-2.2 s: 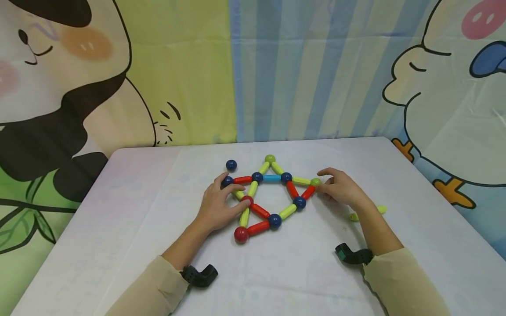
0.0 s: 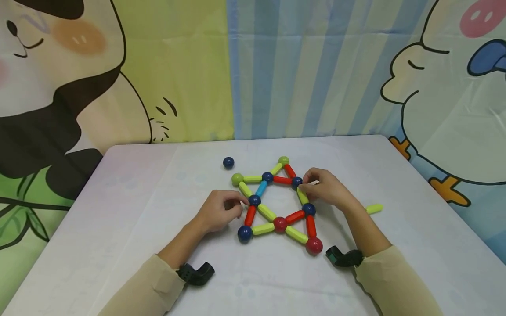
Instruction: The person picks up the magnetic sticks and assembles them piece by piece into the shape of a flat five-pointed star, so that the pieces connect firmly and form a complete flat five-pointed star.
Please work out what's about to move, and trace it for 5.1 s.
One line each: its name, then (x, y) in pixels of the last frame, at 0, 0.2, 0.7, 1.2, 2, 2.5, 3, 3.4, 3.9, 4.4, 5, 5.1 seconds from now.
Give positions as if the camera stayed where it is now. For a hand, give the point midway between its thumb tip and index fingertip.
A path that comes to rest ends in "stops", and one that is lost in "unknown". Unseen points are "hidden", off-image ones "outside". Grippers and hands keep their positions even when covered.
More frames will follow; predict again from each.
magnetic stick-and-ball star assembly: (281, 200) (277, 200) (272, 202) stops
lime green magnetic stick: (355, 215) (355, 215) (355, 215) (355, 215) (359, 213) (347, 204) (318, 184) (302, 181) (298, 182) stops
left hand: (241, 206) (231, 185) (223, 183) stops
right hand: (300, 187) (296, 190) (291, 194) (304, 190) (356, 216) (344, 209) (313, 186) (298, 183) (294, 184) (296, 186) (328, 179) (333, 181)

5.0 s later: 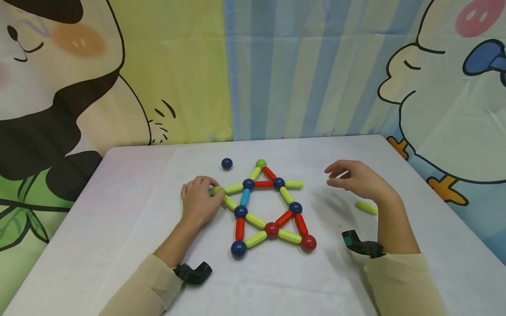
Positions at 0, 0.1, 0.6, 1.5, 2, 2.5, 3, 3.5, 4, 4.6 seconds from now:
lime green magnetic stick: (366, 207) (366, 207) (366, 207) (365, 201) (339, 193) (315, 196) (307, 198) stops
right hand: (324, 179) (330, 181) (357, 195) (362, 202) (337, 193) (314, 195) (306, 196) (308, 188) (297, 152) (251, 145)

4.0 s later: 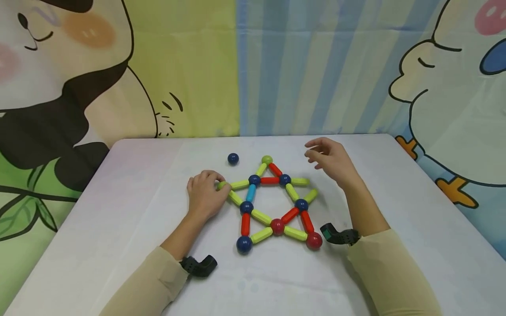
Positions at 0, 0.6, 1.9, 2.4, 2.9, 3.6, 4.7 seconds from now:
dark blue magnetic ball: (233, 159) (233, 159) (235, 153) (248, 142) (274, 144) (312, 164) (316, 184)
right hand: (305, 149) (258, 141) (231, 153) (246, 141) (273, 143) (312, 162) (310, 182)

